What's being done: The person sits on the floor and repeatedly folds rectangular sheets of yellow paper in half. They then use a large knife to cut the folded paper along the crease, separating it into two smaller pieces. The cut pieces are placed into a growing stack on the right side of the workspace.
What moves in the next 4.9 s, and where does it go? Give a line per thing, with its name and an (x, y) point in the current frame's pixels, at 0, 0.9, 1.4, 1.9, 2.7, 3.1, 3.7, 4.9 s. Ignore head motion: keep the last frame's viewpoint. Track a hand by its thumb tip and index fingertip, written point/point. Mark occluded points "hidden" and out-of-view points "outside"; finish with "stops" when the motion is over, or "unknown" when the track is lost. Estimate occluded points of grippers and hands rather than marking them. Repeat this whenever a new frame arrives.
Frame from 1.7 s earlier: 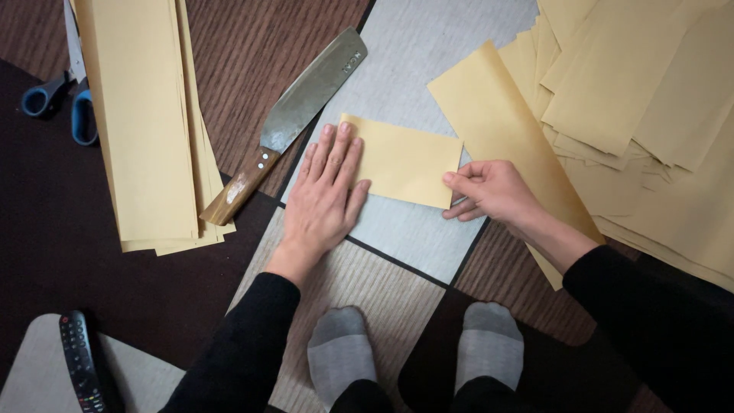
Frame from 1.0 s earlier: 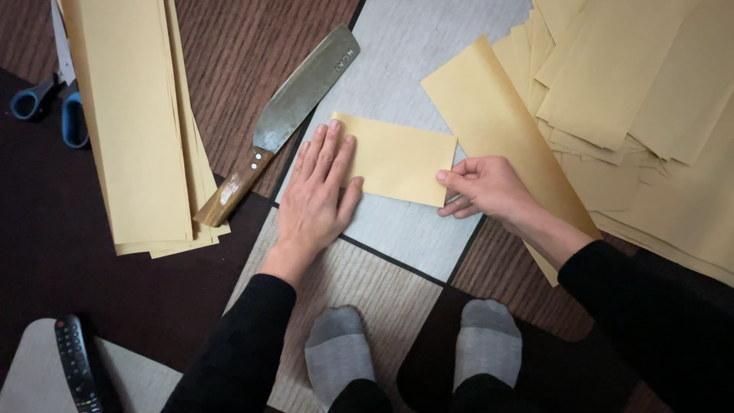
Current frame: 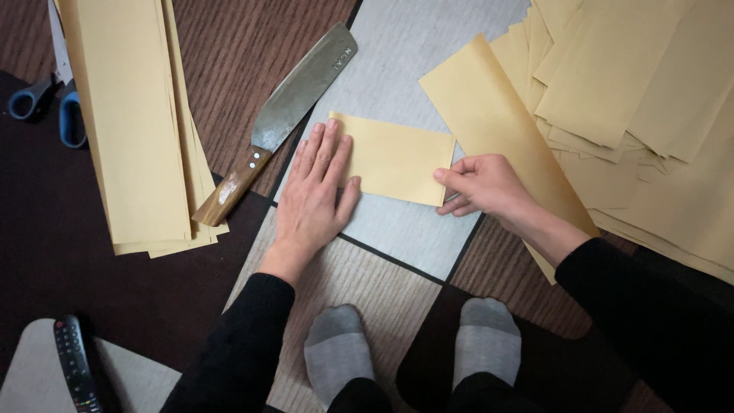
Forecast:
folded yellow paper sheet: (385, 158) (389, 159) (388, 159) (393, 163) (397, 167) (402, 165) (402, 164) (395, 163)
left hand: (359, 179)/(351, 137) (363, 179)/(354, 137) (364, 178)/(354, 136) (366, 182)/(358, 140) (371, 189)/(364, 146) (371, 190)/(359, 141) (361, 248)/(357, 202) (358, 246)/(352, 202)
right hand: (435, 172)/(442, 183) (437, 174)/(442, 185) (439, 175)/(444, 186) (444, 178)/(451, 188) (385, 188)/(366, 155) (372, 185)/(361, 147) (377, 192)/(374, 160) (368, 151)/(351, 126)

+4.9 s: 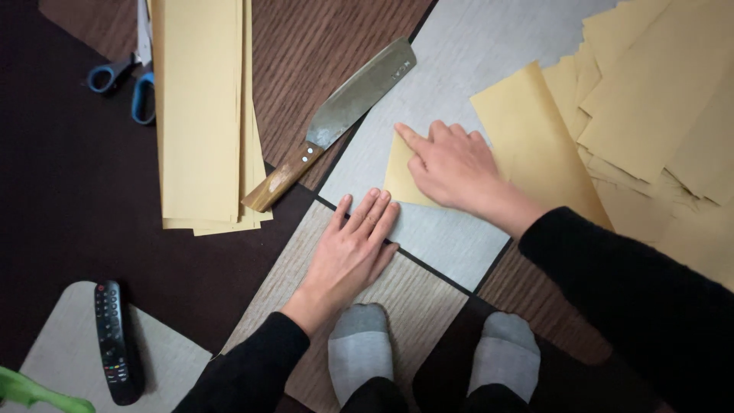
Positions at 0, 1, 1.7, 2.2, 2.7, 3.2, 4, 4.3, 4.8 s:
folded yellow paper sheet: (442, 172) (474, 214) (555, 272) outside (610, 253) (481, 184) (517, 203) (516, 197) (484, 190)
left hand: (398, 246)/(397, 203) (441, 191)/(427, 204) (452, 259)/(438, 245) outside (458, 233)/(443, 229) (458, 142)/(452, 157) (471, 153)/(449, 170) (456, 161)/(441, 175) (424, 166)/(419, 177)
right hand: (417, 158)/(401, 133) (496, 244)/(495, 227) (592, 305)/(601, 288) outside (615, 298)/(628, 266) (470, 246)/(473, 169) (535, 217)/(505, 197) (505, 226)/(518, 220) (485, 204)/(494, 202)

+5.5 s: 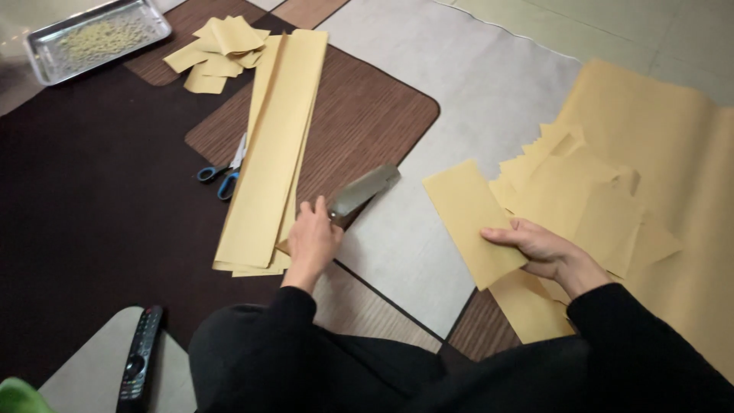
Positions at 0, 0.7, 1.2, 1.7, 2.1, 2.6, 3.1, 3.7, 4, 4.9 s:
folded yellow paper sheet: (474, 223) (487, 202) (487, 202) (464, 215) (450, 227) (455, 224) (454, 226) (466, 219) (455, 228) (459, 229)
large knife with wooden handle: (344, 204) (358, 206) (358, 207) (372, 215) (387, 216) (379, 215) (386, 216) (369, 212) (389, 218) (381, 213)
left hand: (331, 230)/(319, 199) (343, 235)/(328, 217) (342, 236)/(331, 218) (357, 239)/(346, 220) (370, 242)/(358, 225) (363, 239)/(352, 222) (370, 240)/(358, 224) (354, 237)/(343, 218) (370, 242)/(360, 225) (364, 240)/(354, 221)
right hand: (479, 233)/(476, 237) (490, 214)/(487, 219) (491, 215)/(487, 218) (466, 227)/(472, 229) (451, 239)/(457, 242) (455, 237)/(461, 239) (452, 237)/(458, 239) (465, 231)/(470, 231) (453, 237)/(460, 238) (458, 241)/(464, 242)

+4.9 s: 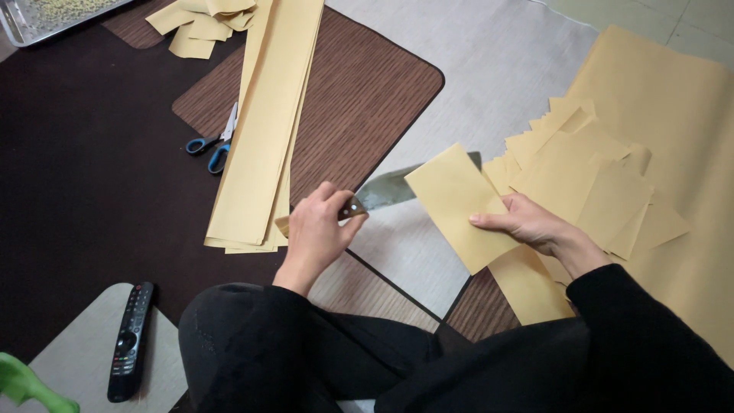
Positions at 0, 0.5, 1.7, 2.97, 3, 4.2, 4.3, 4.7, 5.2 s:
folded yellow paper sheet: (463, 209) (447, 223) (463, 224) (462, 233) (462, 233) (577, 183) stops
large knife with wooden handle: (382, 192) (390, 198) (388, 199) (387, 197) (386, 197) (349, 190) stops
yellow paper strip: (520, 264) (520, 264) (520, 264) (520, 264) (520, 264) (520, 264) (520, 264) (525, 248) (521, 248)
left hand: (363, 219)/(353, 199) (373, 223)/(363, 205) (366, 222)/(358, 203) (367, 221)/(358, 202) (366, 221)/(357, 201) (354, 219)/(345, 196) (358, 221)/(351, 197) (368, 233)/(365, 208) (368, 219)/(366, 195)
right hand: (463, 222)/(469, 223) (449, 234)/(456, 232) (463, 236)/(474, 236) (465, 245)/(480, 247) (466, 245)/(481, 247) (616, 173)/(655, 175) (580, 170)/(607, 161) (480, 232)/(513, 198) (493, 226)/(507, 206)

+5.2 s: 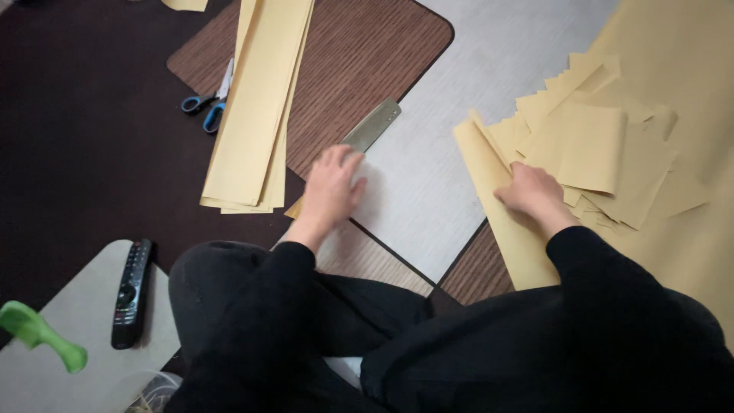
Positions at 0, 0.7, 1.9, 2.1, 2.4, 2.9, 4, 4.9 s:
yellow paper strip: (517, 210) (422, 202) (416, 161) (415, 164) (413, 165) (411, 168) (421, 161) (420, 162)
left hand: (364, 183)/(362, 157) (409, 167)/(404, 171) (424, 215)/(440, 179) (432, 220)/(435, 188) (438, 228)/(435, 191) (437, 227)/(435, 193) (404, 195)/(399, 165) (401, 196)/(394, 167)
right hand: (497, 192)/(513, 172) (426, 195)/(428, 202) (446, 184)/(444, 191) (447, 183)/(446, 194) (449, 181)/(450, 193) (447, 193)/(452, 196) (465, 187)/(469, 187) (463, 185)/(468, 189)

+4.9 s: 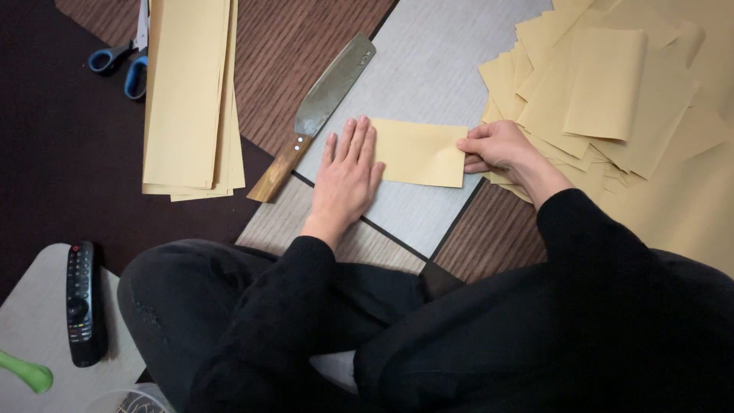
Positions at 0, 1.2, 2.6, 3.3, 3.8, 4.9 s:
yellow paper strip: (408, 153) (413, 153) (416, 154) (419, 166) (408, 191) (419, 150)
left hand: (384, 165)/(373, 128) (380, 167)/(372, 126) (377, 221)/(371, 175) (375, 193)/(363, 163) (368, 160)/(355, 135) (313, 160)/(293, 129)
right hand: (455, 141)/(460, 144) (382, 152)/(366, 119) (376, 150)/(362, 116) (437, 159)/(442, 149) (423, 210)/(434, 207) (420, 164)/(429, 170)

